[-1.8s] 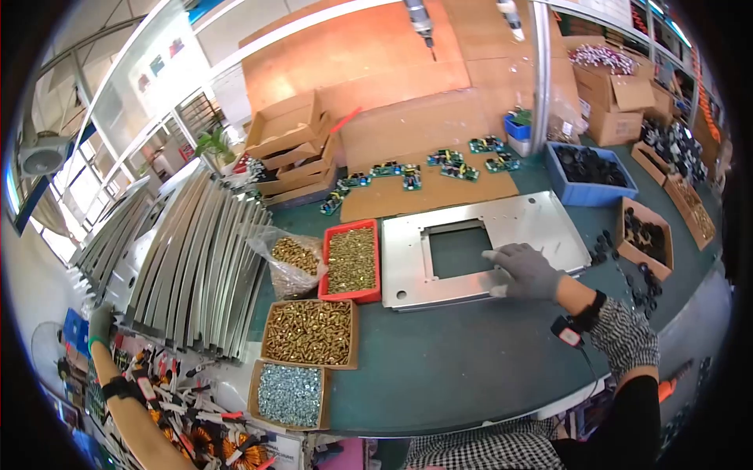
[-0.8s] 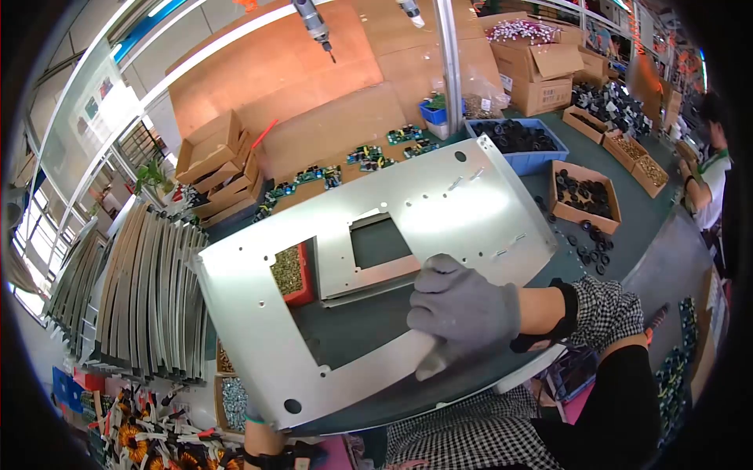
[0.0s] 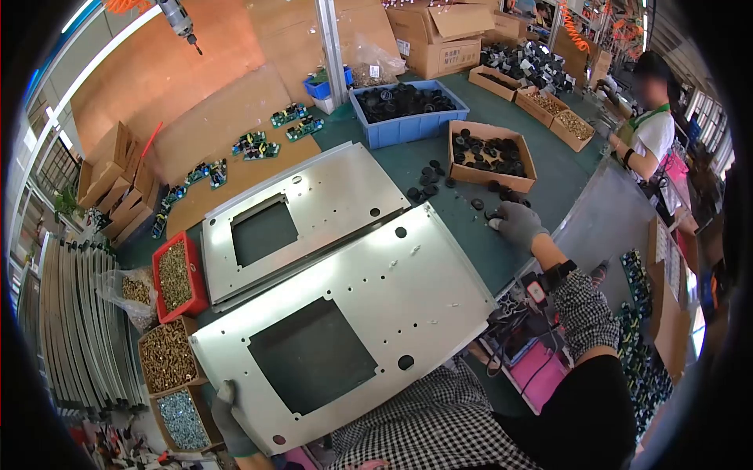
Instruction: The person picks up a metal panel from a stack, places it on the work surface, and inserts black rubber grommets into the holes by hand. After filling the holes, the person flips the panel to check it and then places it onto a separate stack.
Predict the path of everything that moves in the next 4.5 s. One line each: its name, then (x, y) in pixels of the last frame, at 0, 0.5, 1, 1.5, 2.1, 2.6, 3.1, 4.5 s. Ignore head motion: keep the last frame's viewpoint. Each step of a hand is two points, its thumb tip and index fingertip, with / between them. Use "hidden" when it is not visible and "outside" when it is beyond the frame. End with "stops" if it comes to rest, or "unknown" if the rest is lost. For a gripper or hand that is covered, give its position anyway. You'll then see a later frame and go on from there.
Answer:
black rubber grommet: (492, 215) (494, 220) (426, 332) (411, 362) (406, 364) (409, 363) stops
black rubber grommet: hidden hidden hidden hidden hidden hidden (446, 177) (421, 250)
left hand: (226, 385)/(243, 363) (237, 365)/(255, 355) (244, 369)/(262, 361) (244, 368)/(264, 360) (243, 367)/(264, 360) (246, 367)/(262, 358) (247, 367)/(262, 363) (250, 366)/(264, 357)
right hand: (494, 219)/(501, 216) (495, 227)/(501, 219) (430, 336)/(428, 327) (418, 372)/(407, 355) (417, 374)/(406, 361) (415, 343)/(406, 325) (444, 184)/(445, 181) (422, 219)/(421, 209)

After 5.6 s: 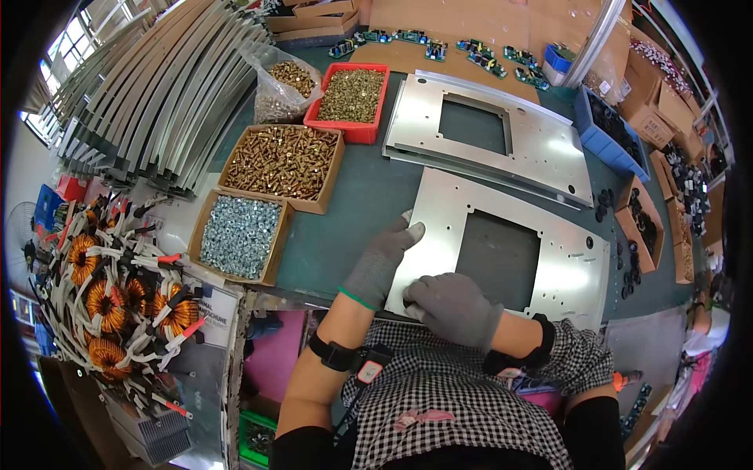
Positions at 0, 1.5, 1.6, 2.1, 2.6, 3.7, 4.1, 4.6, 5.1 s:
metal panel with square cutout: (514, 258) (535, 257) (498, 229) (104, 31) (123, 58) hidden hidden hidden hidden
metal panel with square cutout: (494, 132) (494, 132) (494, 132) (494, 132) (494, 132) (435, 234) (435, 259) (453, 289) (459, 284)
black rubber grommet: (589, 243) (638, 241) (659, 217) outside hidden hidden hidden hidden hidden
black rubber grommet: (407, 301) (395, 324) (316, 323) (73, 114) hidden hidden hidden hidden hidden
black rubber grommet: hidden hidden hidden hidden hidden hidden hidden (623, 260) (579, 304)
left hand: (422, 224)/(424, 216) (396, 235)/(388, 194) (291, 212)/(282, 156) (38, 123)/(43, 112) (63, 116)/(56, 125) (211, 200)/(339, 81) (362, 192)/(379, 189) (417, 205)/(424, 214) (420, 214)/(425, 208)
right hand: (413, 309)/(413, 297) (436, 339)/(439, 321) (469, 368)/(472, 360) (522, 190)/(524, 182) (508, 175)/(502, 165) (664, 237)/(645, 205) (655, 230)/(651, 222) (625, 269)/(625, 261) (587, 313)/(584, 298)

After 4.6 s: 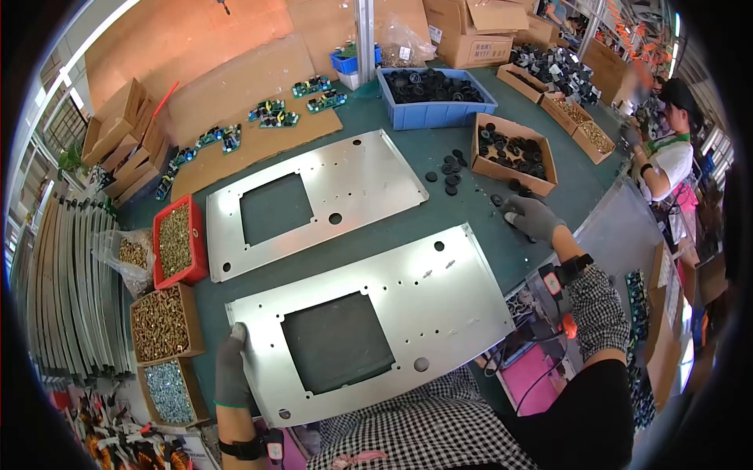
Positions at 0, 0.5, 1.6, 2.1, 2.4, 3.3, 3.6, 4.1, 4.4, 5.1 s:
metal panel with square cutout: (372, 329) (365, 325) (368, 325) (371, 324) (371, 327) (372, 325) (372, 321) (356, 317) (359, 307) (366, 301)
black rubber grommet: (505, 210) (450, 311) (416, 361) (417, 359) (416, 358) (417, 358) (417, 359) (393, 369) hidden hidden
black rubber grommet: hidden hidden hidden (450, 191) (440, 241) (441, 242) (438, 241) (406, 264) (395, 279) (404, 272)
black rubber grommet: hidden hidden hidden hidden hidden hidden (426, 175) (315, 326) (273, 401) (279, 400)
left hand: (239, 324)/(258, 320) (237, 335)/(250, 318) (240, 331)/(251, 316) (241, 330)/(251, 317) (243, 328)/(253, 312) (247, 330)/(249, 311) (249, 336)/(249, 314) (242, 339)/(249, 313) (247, 332)/(249, 311) (253, 326)/(249, 307)
right hand: (511, 218)/(508, 208) (465, 313)/(452, 301) (431, 312)/(426, 301) (451, 199)/(445, 191) (447, 245)/(437, 237) (442, 237)/(442, 226) (429, 177)/(430, 170) (326, 331)/(317, 316) (281, 408)/(270, 395) (285, 400)/(279, 393)

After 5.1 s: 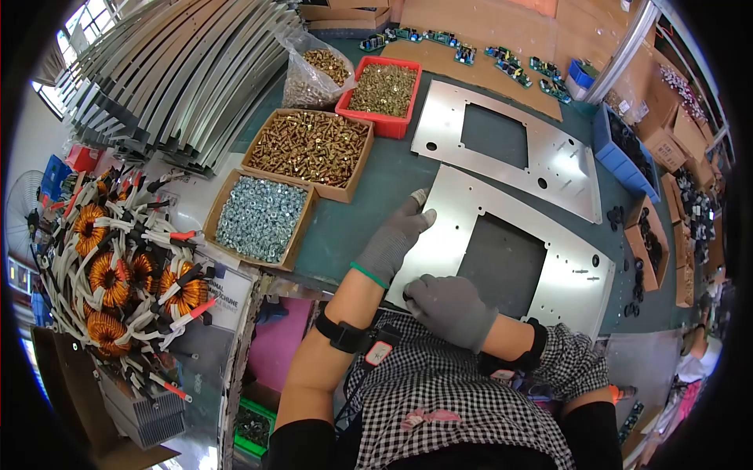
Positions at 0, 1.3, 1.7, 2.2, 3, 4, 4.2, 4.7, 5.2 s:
metal panel with square cutout: (515, 263) outside (142, 31) hidden hidden hidden hidden hidden hidden
metal panel with square cutout: (513, 143) (513, 143) (513, 143) (522, 150) (503, 261) stops
black rubber grommet: (595, 260) outside hidden hidden hidden hidden hidden hidden hidden
black rubber grommet: (407, 298) (101, 73) hidden hidden hidden hidden hidden hidden hidden
black rubber grommet: hidden hidden hidden hidden (630, 262) (533, 309) stops
left hand: (433, 214)/(428, 195) (60, 61)/(68, 55) (86, 72)/(87, 77) unknown
right hand: (414, 302)/(413, 292) (562, 198)/(565, 189) (490, 185)/(495, 150) (497, 188)/(505, 167) (631, 261)/(633, 260) (538, 322)/(534, 309) (540, 324)/(535, 308) (533, 331)/(532, 310) (602, 237)/(601, 232)

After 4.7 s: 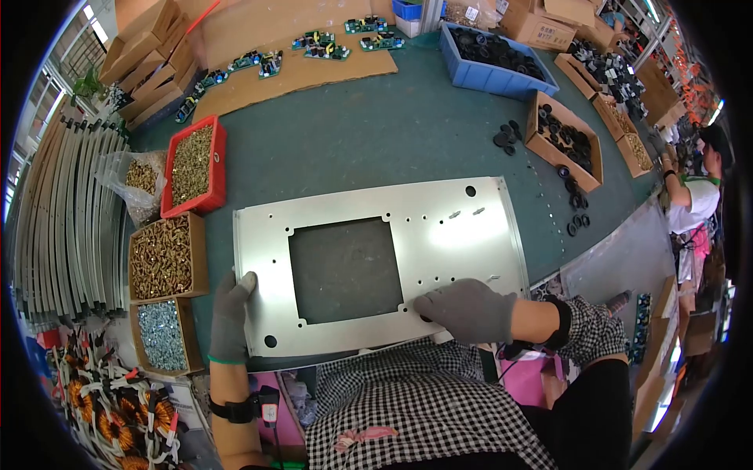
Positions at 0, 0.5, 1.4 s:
right hand: (440, 329)/(428, 308) (485, 183)/(483, 176) (480, 196)/(473, 189)

